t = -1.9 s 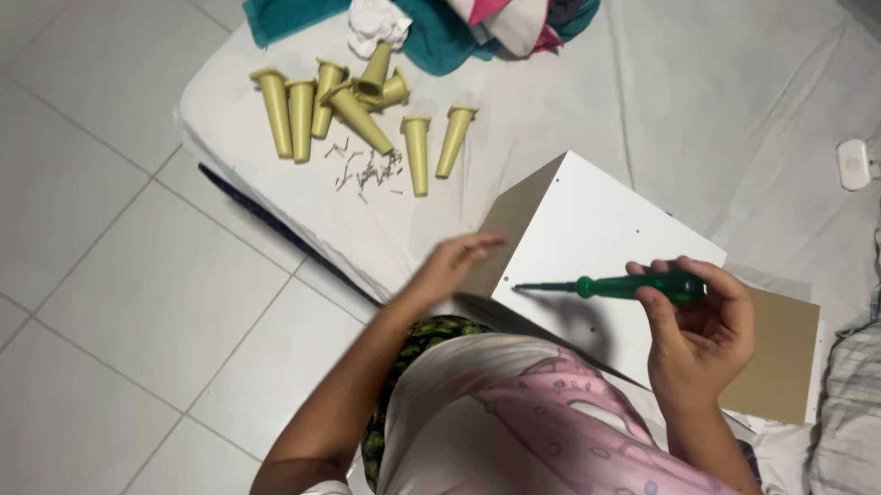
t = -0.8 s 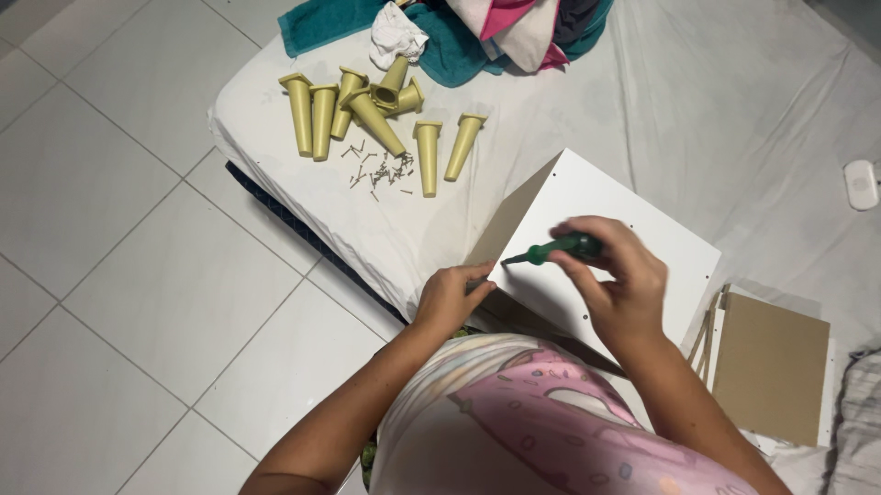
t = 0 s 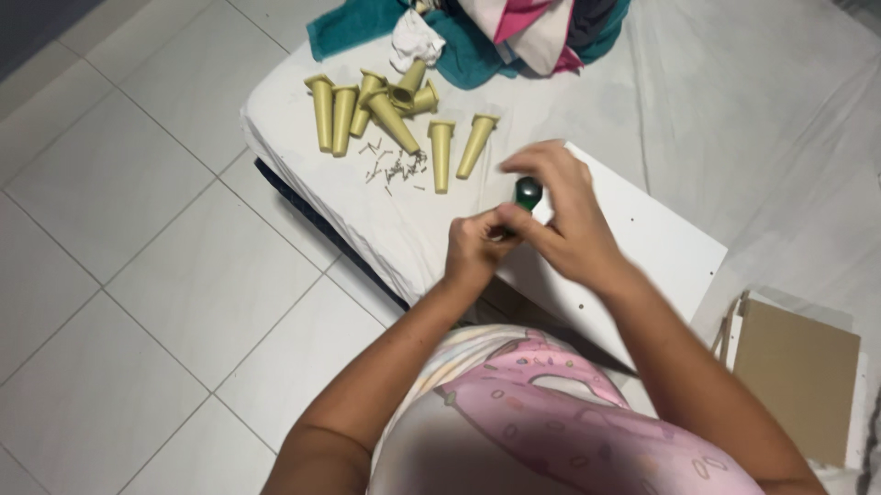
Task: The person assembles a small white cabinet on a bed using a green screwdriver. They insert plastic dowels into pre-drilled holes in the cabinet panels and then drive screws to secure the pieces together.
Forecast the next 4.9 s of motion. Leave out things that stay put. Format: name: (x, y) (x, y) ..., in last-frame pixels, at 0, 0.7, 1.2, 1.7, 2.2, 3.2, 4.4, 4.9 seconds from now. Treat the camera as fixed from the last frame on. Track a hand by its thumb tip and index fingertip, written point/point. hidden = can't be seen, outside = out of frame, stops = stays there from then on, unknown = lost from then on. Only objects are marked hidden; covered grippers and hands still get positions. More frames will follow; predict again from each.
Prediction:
green screwdriver: (524, 201) (539, 202) (538, 195) (552, 186) (552, 184) (539, 198) stops
left hand: (522, 233)/(519, 220) (540, 219)/(532, 206) (559, 209)/(546, 162) (571, 187)/(537, 183) (550, 200)/(538, 172) (573, 200)/(534, 189) (539, 214)/(529, 190) (543, 219)/(536, 192)
right hand: (499, 215)/(520, 187) (524, 215)/(538, 173) (544, 206)/(540, 178) (535, 194)/(562, 175) (555, 204)/(560, 165) (533, 209)/(544, 183) (536, 215)/(545, 158) (549, 209)/(539, 167)

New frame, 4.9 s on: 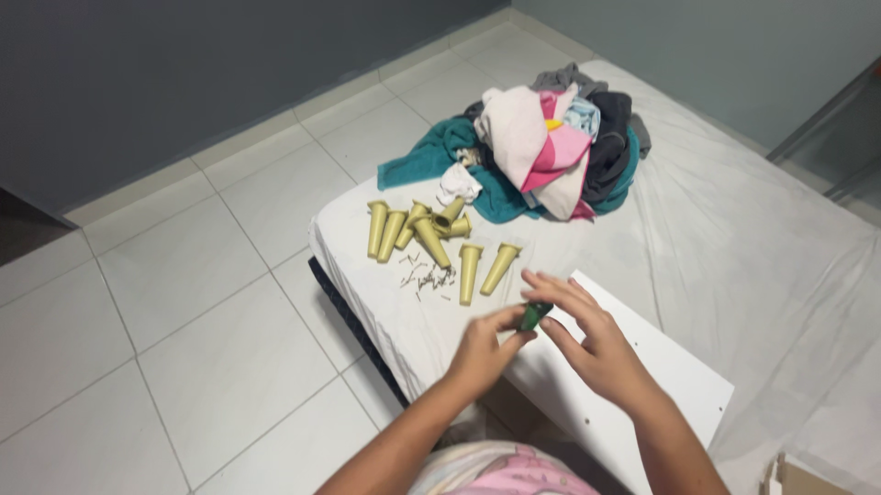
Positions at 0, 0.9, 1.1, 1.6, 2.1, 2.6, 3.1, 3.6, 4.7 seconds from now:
green screwdriver: (533, 315) (540, 318) (541, 312) (527, 313) (543, 296) (676, 321) (577, 386) (563, 386) (685, 492)
small white cabinet: (615, 385) (615, 385) (615, 385) (615, 385) (615, 385) (615, 385) (581, 356) (575, 352) (584, 364)
left hand: (536, 336)/(531, 312) (527, 339)/(517, 328) (528, 345)/(514, 321) (501, 355)/(503, 347) (497, 334)/(497, 328) (434, 290)/(422, 280) (486, 406)/(487, 333) (478, 386)/(495, 336) (474, 391)/(493, 334)
right hand: (538, 325)/(530, 289) (519, 319)/(525, 285) (525, 311)/(550, 281) (541, 316)/(545, 274) (563, 299)/(580, 265) (699, 319)/(735, 298) (499, 397)/(513, 349) (493, 394)/(485, 349) (622, 476)/(672, 445)

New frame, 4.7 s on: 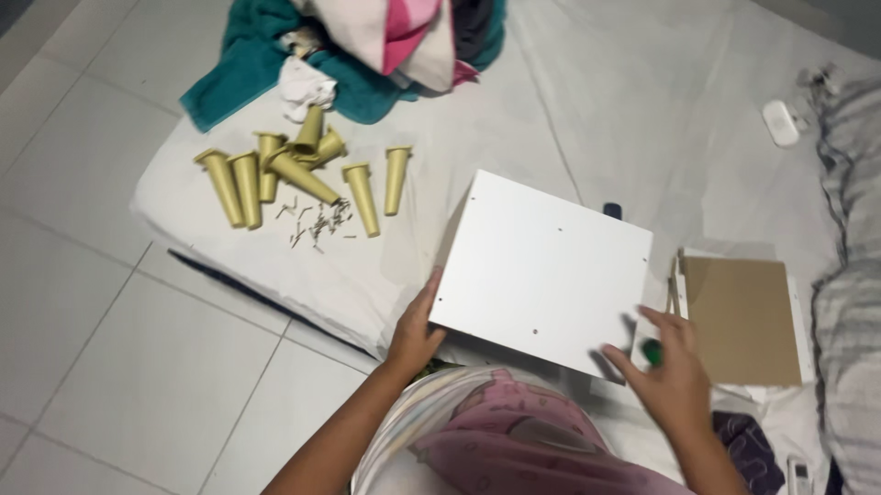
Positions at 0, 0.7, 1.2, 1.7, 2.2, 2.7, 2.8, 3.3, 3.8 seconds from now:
green screwdriver: (652, 353) (648, 328) (677, 224) (657, 168) (676, 274) (659, 262) (655, 270) (703, 233) (662, 246)
small white cabinet: (540, 278) (557, 250) (572, 221) (570, 186) (585, 140) (575, 151) (572, 161) (576, 187) (554, 312)
left hand: (437, 329)/(436, 269) (453, 260)/(443, 217) (480, 194)/(472, 159) (474, 193)/(469, 157) (508, 242)/(522, 202) (483, 221)/(485, 220) (487, 230)/(493, 219) (493, 206)/(502, 182) (500, 235)/(507, 223)
right hand: (596, 360)/(632, 312) (626, 310)/(643, 315) (656, 216)/(670, 212) (639, 173)/(649, 167) (602, 263)/(610, 230) (596, 256)/(593, 248) (594, 260)/(593, 251) (624, 245)/(632, 226) (641, 273)/(638, 260)

